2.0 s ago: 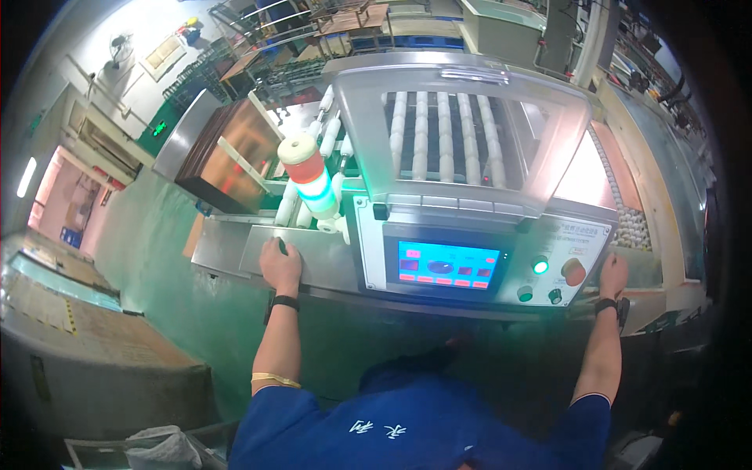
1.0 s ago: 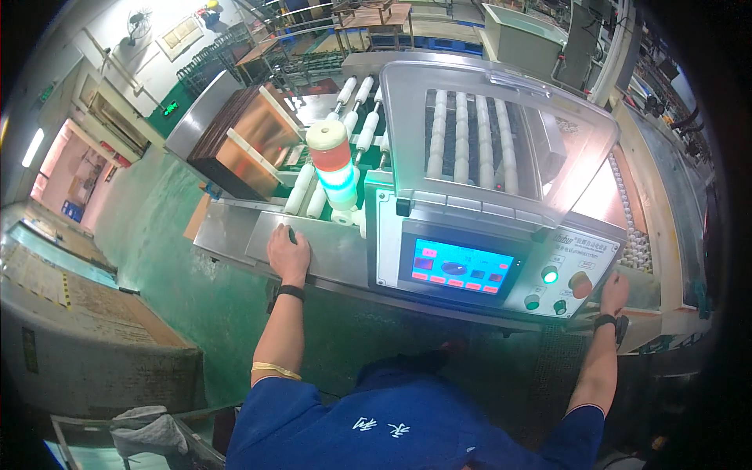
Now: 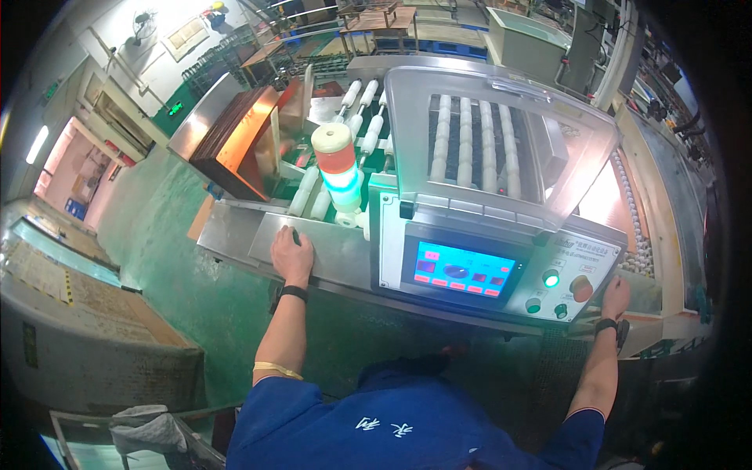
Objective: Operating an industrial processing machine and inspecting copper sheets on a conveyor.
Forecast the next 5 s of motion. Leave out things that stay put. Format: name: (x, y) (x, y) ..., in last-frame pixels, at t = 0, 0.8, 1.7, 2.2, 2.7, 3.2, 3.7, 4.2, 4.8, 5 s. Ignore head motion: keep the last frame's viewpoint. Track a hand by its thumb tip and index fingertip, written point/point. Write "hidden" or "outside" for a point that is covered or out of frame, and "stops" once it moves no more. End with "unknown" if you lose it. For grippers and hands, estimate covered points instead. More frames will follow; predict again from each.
copper sheet: hidden (297, 138) (228, 133) (248, 132) (255, 140) (254, 142) (256, 143) stops
left hand: (302, 235)/(292, 228) (284, 194)/(269, 177) (164, 158)/(169, 156) (207, 154)/(208, 152) (225, 156)/(224, 155) (224, 168)/(219, 164) (225, 168)/(222, 170) (226, 167)/(223, 170) (256, 192)/(258, 195) (266, 205)/(268, 205)
right hand: (618, 276)/(619, 280) (627, 294)/(628, 298) (508, 389)/(509, 389) (501, 399)/(502, 403) (487, 423)/(493, 417) (471, 391)/(477, 392) (468, 387)/(468, 393) (461, 385)/(467, 387) (435, 374)/(440, 380) (435, 374)/(438, 379)

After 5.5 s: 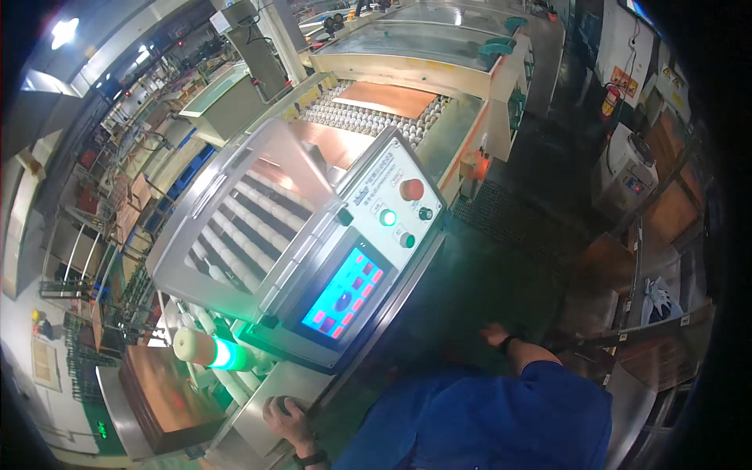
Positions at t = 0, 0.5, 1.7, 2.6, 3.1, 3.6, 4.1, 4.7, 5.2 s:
right hand: (480, 337)/(479, 332) (491, 334)/(488, 331) (475, 330)/(475, 327) (477, 313)/(480, 311) (474, 318)/(478, 316) (482, 317)/(479, 315) (479, 326)/(477, 325) (472, 321)/(474, 322) (477, 334)/(478, 334)

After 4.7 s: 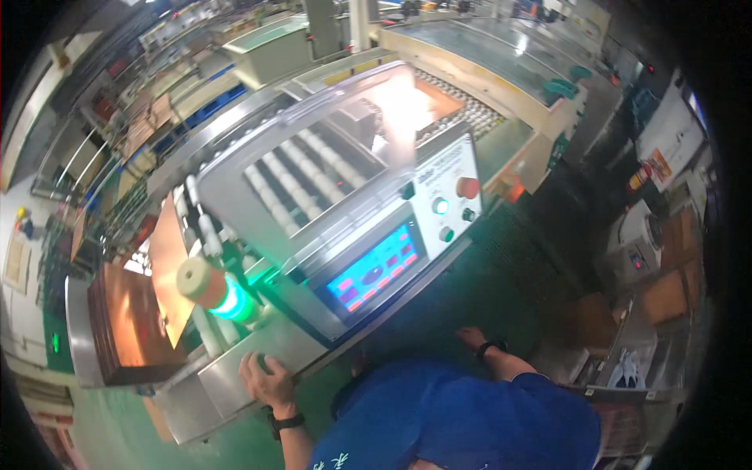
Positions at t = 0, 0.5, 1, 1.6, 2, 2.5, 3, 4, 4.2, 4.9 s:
left hand: (266, 360)/(257, 355) (262, 362)/(252, 356) (264, 359)/(255, 355) (267, 360)/(257, 356) (268, 360)/(258, 356) (265, 360)/(256, 357) (260, 362)/(251, 358) (255, 360)/(245, 355) (254, 360)/(244, 354) (254, 367)/(242, 361)
right hand: (456, 333)/(458, 334) (457, 347)/(457, 347) (460, 340)/(458, 342) (453, 337)/(453, 342) (453, 337)/(456, 336) (457, 336)/(458, 335) (450, 345)/(450, 343) (468, 345)/(470, 345) (473, 340)/(473, 344) (476, 344)/(472, 338)

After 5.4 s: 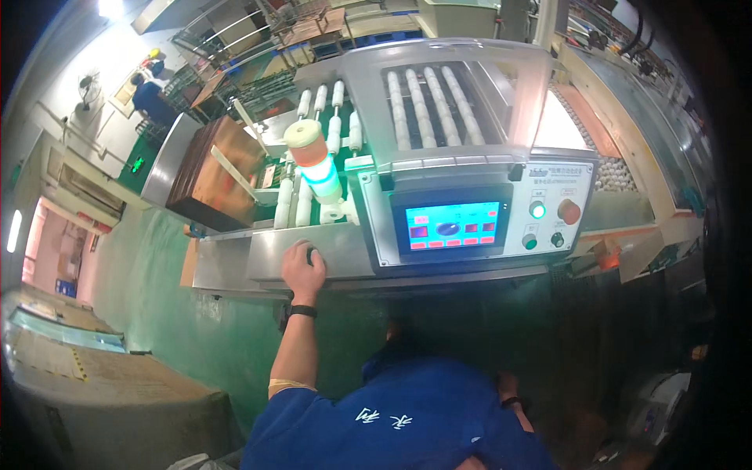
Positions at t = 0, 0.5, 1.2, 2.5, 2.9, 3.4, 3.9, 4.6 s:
left hand: (314, 252)/(311, 245) (314, 252)/(311, 244) (313, 300)/(305, 300) (682, 281)/(679, 279) (700, 270)/(697, 269) unknown
right hand: (497, 377)/(497, 374) (494, 384)/(497, 379) (580, 358)/(575, 360) unknown

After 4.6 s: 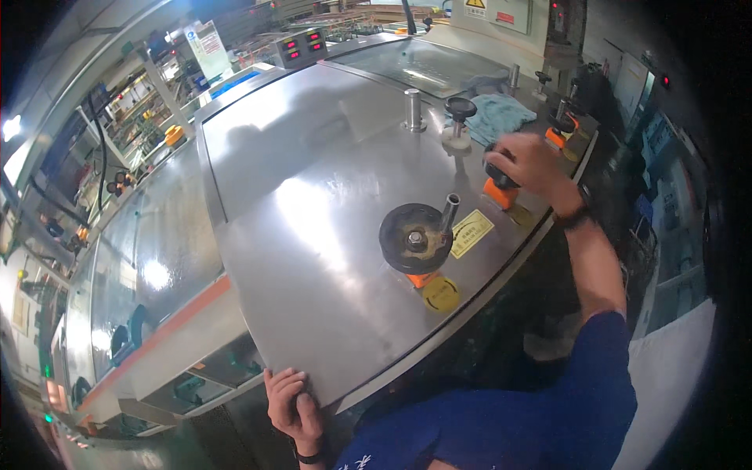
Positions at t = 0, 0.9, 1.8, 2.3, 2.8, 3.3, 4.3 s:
left hand: (304, 392)/(303, 384) (303, 396)/(306, 391) (303, 396)/(308, 391) (299, 402)/(304, 395) (290, 408)/(288, 392) (248, 419)/(241, 411) (246, 435)/(239, 429)
right hand: (493, 153)/(506, 152) (535, 129)/(544, 135) (541, 127)/(553, 144) (545, 137)/(553, 125) (582, 110)/(578, 116) (561, 77)/(562, 75) (577, 83)/(572, 86)

